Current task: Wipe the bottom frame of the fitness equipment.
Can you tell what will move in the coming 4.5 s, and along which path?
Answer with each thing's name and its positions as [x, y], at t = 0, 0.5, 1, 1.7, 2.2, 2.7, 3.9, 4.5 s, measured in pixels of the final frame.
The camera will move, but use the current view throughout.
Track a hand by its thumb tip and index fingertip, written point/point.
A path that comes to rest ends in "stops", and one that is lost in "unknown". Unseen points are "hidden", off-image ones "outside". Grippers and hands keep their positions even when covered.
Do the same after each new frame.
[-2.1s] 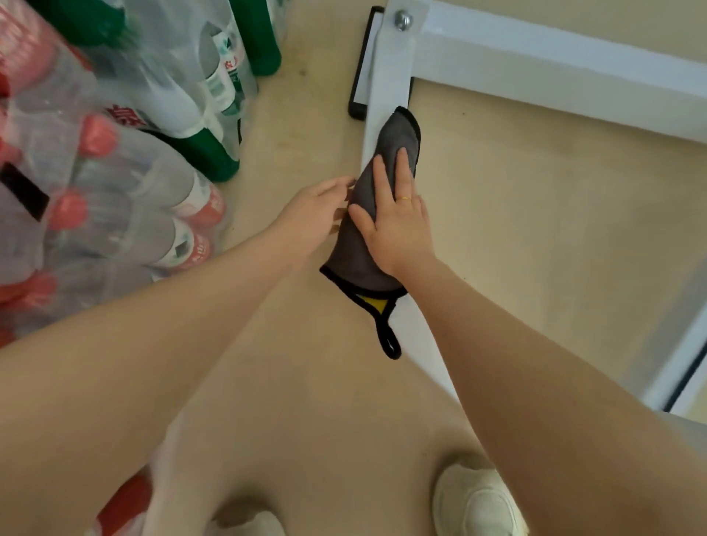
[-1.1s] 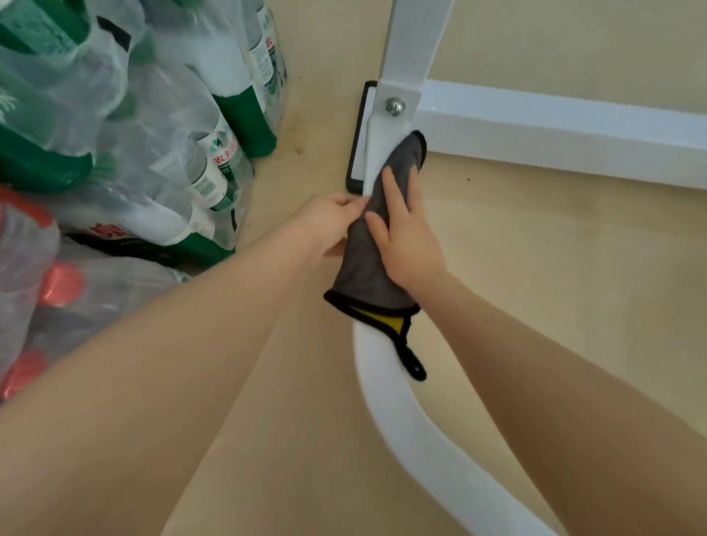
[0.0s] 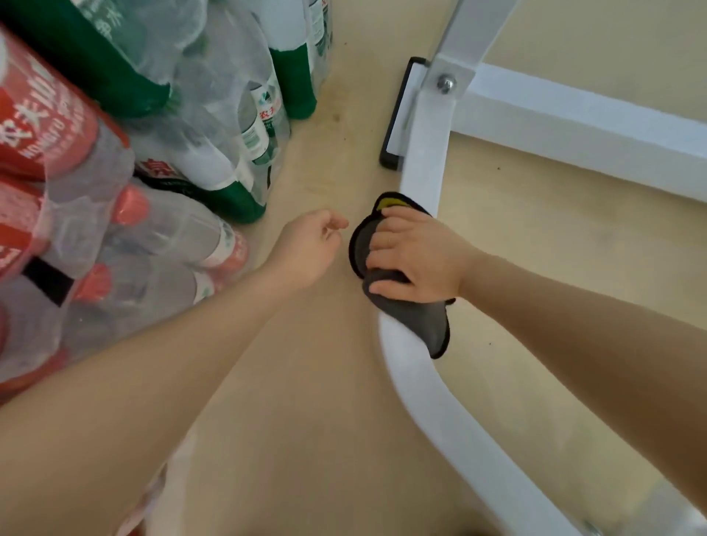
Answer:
gray and yellow cleaning cloth: [402, 271] [401, 315] [403, 242] [423, 156] [422, 179] [395, 330] [436, 410] [416, 363]
left hand: [331, 227]/[343, 217] [342, 259]/[360, 238] [384, 250]/[374, 233] [412, 255]/[396, 235] [406, 259]/[380, 241] [335, 277]/[341, 273] [380, 335]/[385, 291] [367, 298]/[394, 272]
right hand: [367, 274]/[380, 262] [363, 345]/[377, 322] [385, 264]/[381, 248] [387, 156]/[385, 152] [368, 178]/[381, 190] [365, 363]/[386, 362] [422, 436]/[416, 373] [387, 385]/[400, 328]

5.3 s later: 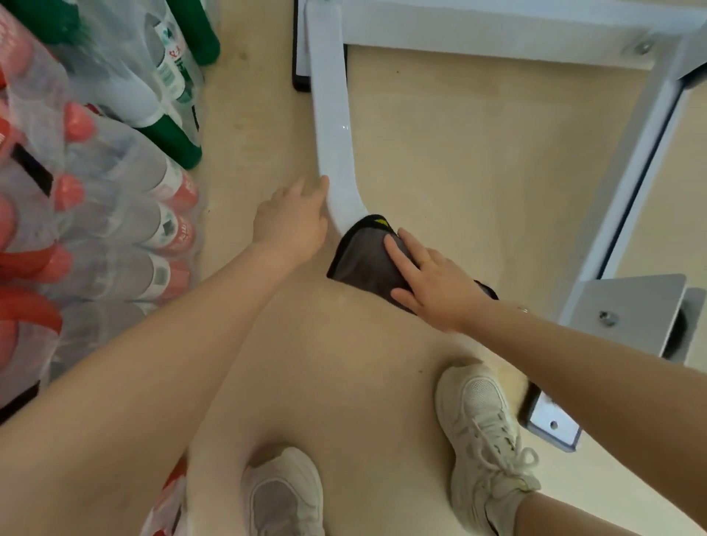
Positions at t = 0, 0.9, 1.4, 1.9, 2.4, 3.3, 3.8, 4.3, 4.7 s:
gray and yellow cleaning cloth: [395, 269] [456, 210] [457, 167] [583, 132] [595, 248] [619, 171] [631, 147] [631, 148] [629, 155]
left hand: [316, 209]/[323, 170] [424, 181]/[419, 180] [431, 126]/[437, 131] [559, 112]/[573, 114] [547, 211]/[543, 200] [553, 87]/[586, 71] [540, 57]/[588, 20] [540, 84]/[580, 37] [542, 84]/[575, 44]
right hand: [390, 284]/[386, 232] [446, 184]/[441, 181] [465, 151]/[470, 149] [623, 128]/[613, 128] [635, 245]/[652, 249] [613, 156]/[672, 151] [631, 128]/[675, 106] [623, 143]/[669, 104] [620, 152]/[660, 111]

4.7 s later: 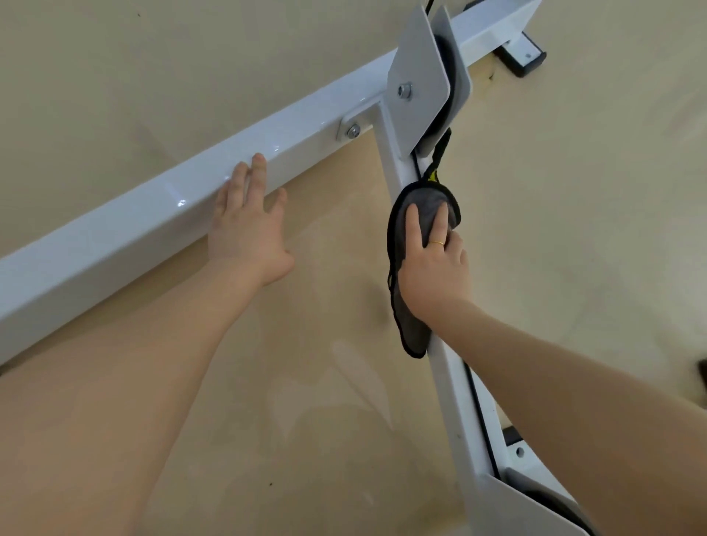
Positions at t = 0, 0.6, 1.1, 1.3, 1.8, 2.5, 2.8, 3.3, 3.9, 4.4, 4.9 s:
gray and yellow cleaning cloth: [421, 259] [422, 276] [424, 295] [409, 220] [408, 225] [414, 248] [406, 217] [412, 238] [423, 288] [435, 338] [444, 429]
left hand: [282, 244]/[281, 180] [284, 240]/[277, 242] [288, 244]/[284, 242] [282, 242]/[274, 236] [281, 243]/[272, 244] [192, 202]/[213, 159] [189, 202]/[214, 162] [201, 202]/[218, 154] [199, 257]/[214, 207] [229, 377]/[244, 349] [274, 509]/[286, 481]
right hand: [410, 256]/[415, 201] [399, 278]/[419, 212] [410, 288]/[430, 236] [396, 215]/[413, 167] [396, 222]/[412, 171] [400, 248]/[416, 195] [396, 212]/[416, 162] [397, 242]/[419, 181] [407, 304]/[430, 232] [429, 354]/[442, 281] [441, 440]/[419, 386]

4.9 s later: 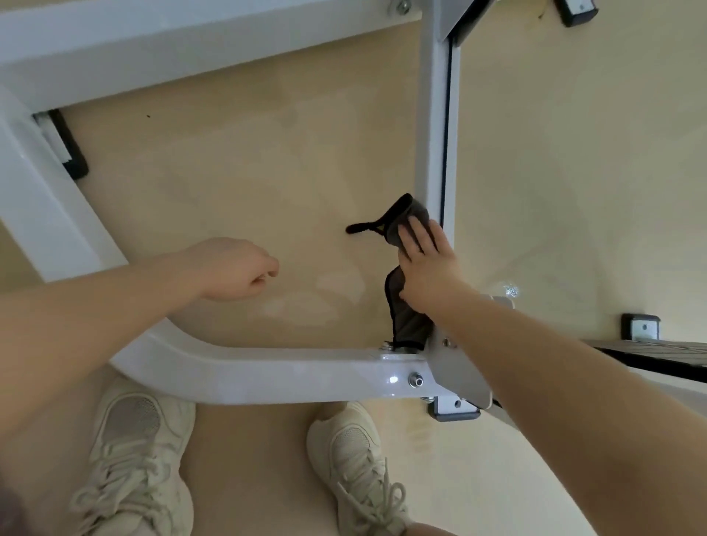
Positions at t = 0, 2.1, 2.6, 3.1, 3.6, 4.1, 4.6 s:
gray and yellow cleaning cloth: [409, 271] [98, 140] [176, 87] [250, 37] [270, 42] [304, 23] [360, 5]
left hand: [269, 274]/[279, 268] outside/[15, 140] [19, 93]/[33, 16] [57, 76]/[66, 2] [95, 69]/[118, 6] [171, 52]/outside [205, 22]/outside
right hand: [404, 275]/[398, 237] [83, 147]/[91, 157] unknown

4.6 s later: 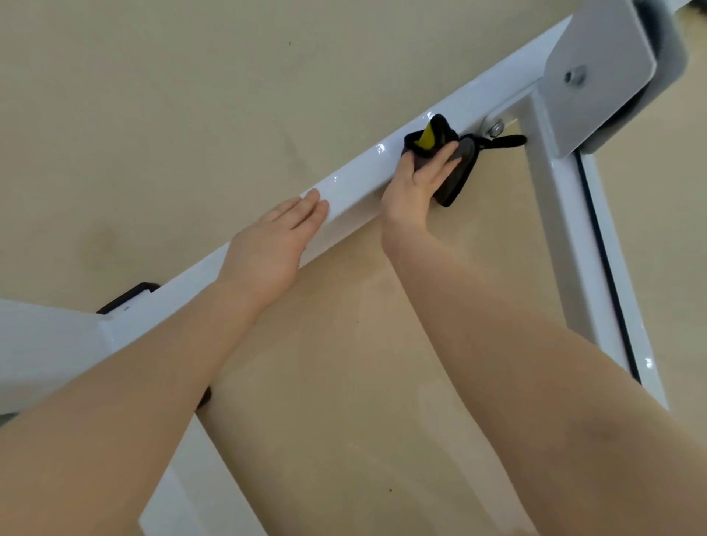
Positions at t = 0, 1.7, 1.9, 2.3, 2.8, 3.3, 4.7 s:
gray and yellow cleaning cloth: [442, 157] hidden [248, 303] [162, 294] [221, 252] [279, 227] [132, 478]
left hand: [290, 240]/[321, 197] [119, 411]/[145, 366] [106, 416]/[117, 370] [116, 422]/[115, 375] [132, 410]/[134, 365] [172, 378]/[161, 315] outside

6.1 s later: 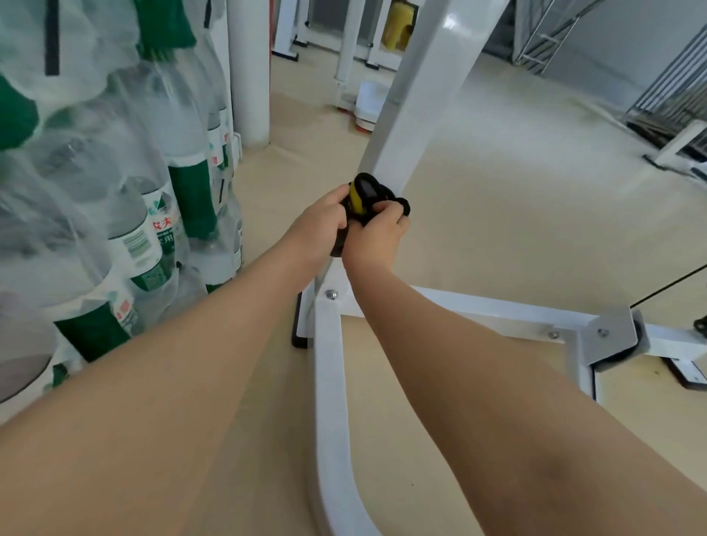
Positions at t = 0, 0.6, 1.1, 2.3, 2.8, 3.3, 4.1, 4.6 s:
gray and yellow cleaning cloth: [366, 209] [343, 271] [345, 277] [472, 30] outside outside outside outside
left hand: [339, 226]/[368, 189] [342, 234]/[367, 210] [351, 222]/[348, 216] [405, 47]/[424, 62] outside outside outside outside
right hand: [360, 221]/[371, 207] [340, 273]/[363, 259] [339, 282]/[356, 269] [460, 15]/[513, 4] outside outside outside outside

